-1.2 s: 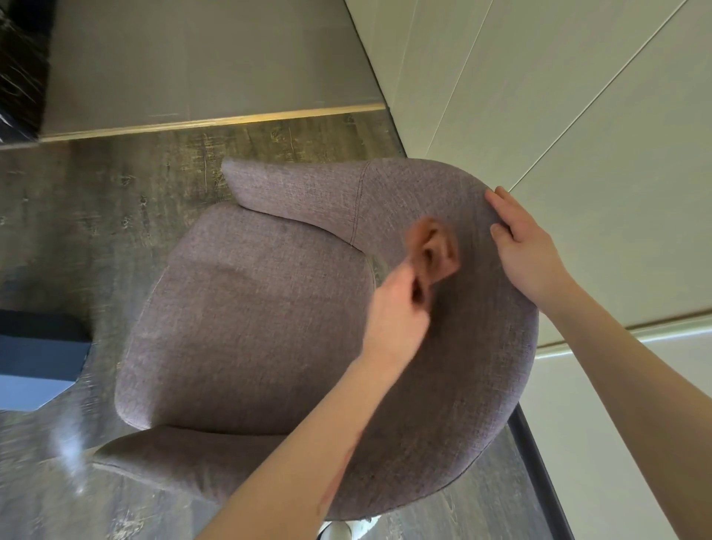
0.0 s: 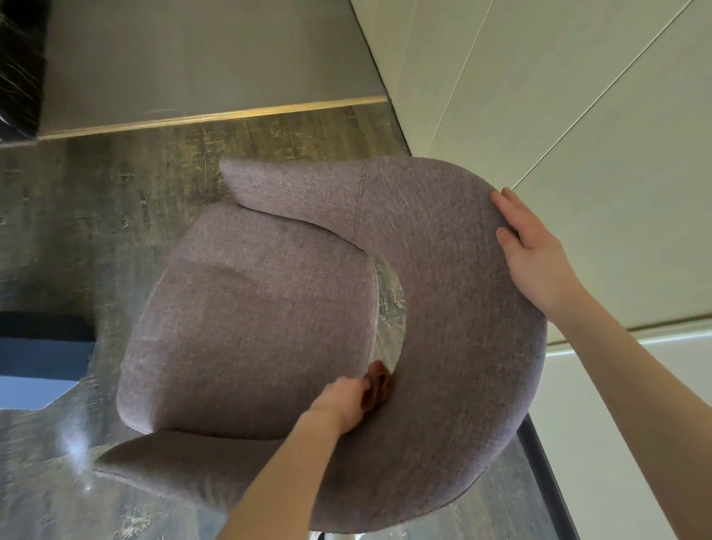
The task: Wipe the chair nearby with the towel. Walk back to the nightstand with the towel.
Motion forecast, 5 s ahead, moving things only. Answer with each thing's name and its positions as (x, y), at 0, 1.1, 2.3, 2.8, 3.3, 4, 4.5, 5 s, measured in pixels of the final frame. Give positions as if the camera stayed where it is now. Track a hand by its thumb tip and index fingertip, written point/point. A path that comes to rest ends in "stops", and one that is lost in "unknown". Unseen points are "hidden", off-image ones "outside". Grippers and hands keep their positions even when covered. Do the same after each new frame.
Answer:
brown towel: (377, 385) (341, 364) hidden hidden hidden hidden hidden hidden
left hand: (364, 401)/(367, 396) (316, 382)/(338, 367) unknown

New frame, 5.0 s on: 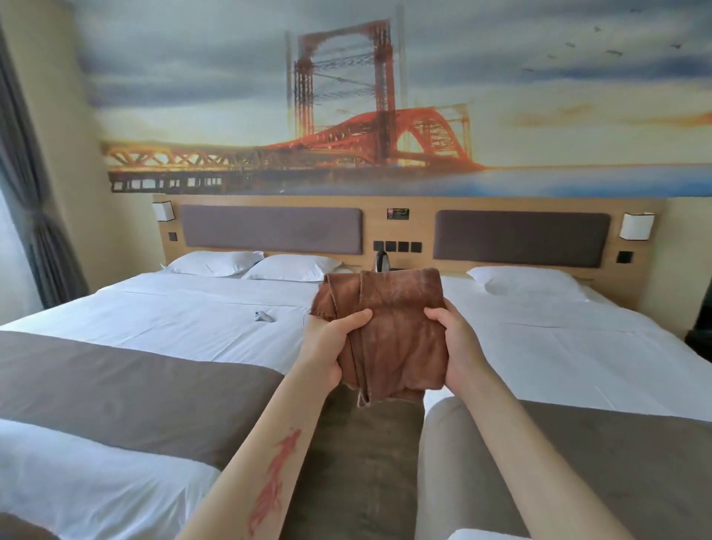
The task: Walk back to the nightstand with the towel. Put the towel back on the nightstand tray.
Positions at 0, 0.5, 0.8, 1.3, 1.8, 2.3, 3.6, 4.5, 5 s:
brown towel: (387, 332) (337, 264) (337, 242) (363, 234) (385, 220) (389, 212) (404, 210) (402, 261) (404, 277)
left hand: (377, 311)/(358, 299) (329, 249)/(324, 248) (331, 230)/(326, 229) (359, 226)/(356, 225) (381, 214)/(379, 212) (386, 208)/(384, 206) (402, 206)/(399, 205) (399, 259)/(397, 257) (401, 275)/(399, 275)
right hand: (422, 306)/(414, 293) (356, 251)/(355, 244) (351, 232)/(353, 227) (373, 228)/(374, 223) (393, 215)/(393, 210) (396, 208)/(396, 204) (410, 207)/(410, 203) (408, 259)/(407, 256) (410, 273)/(411, 274)

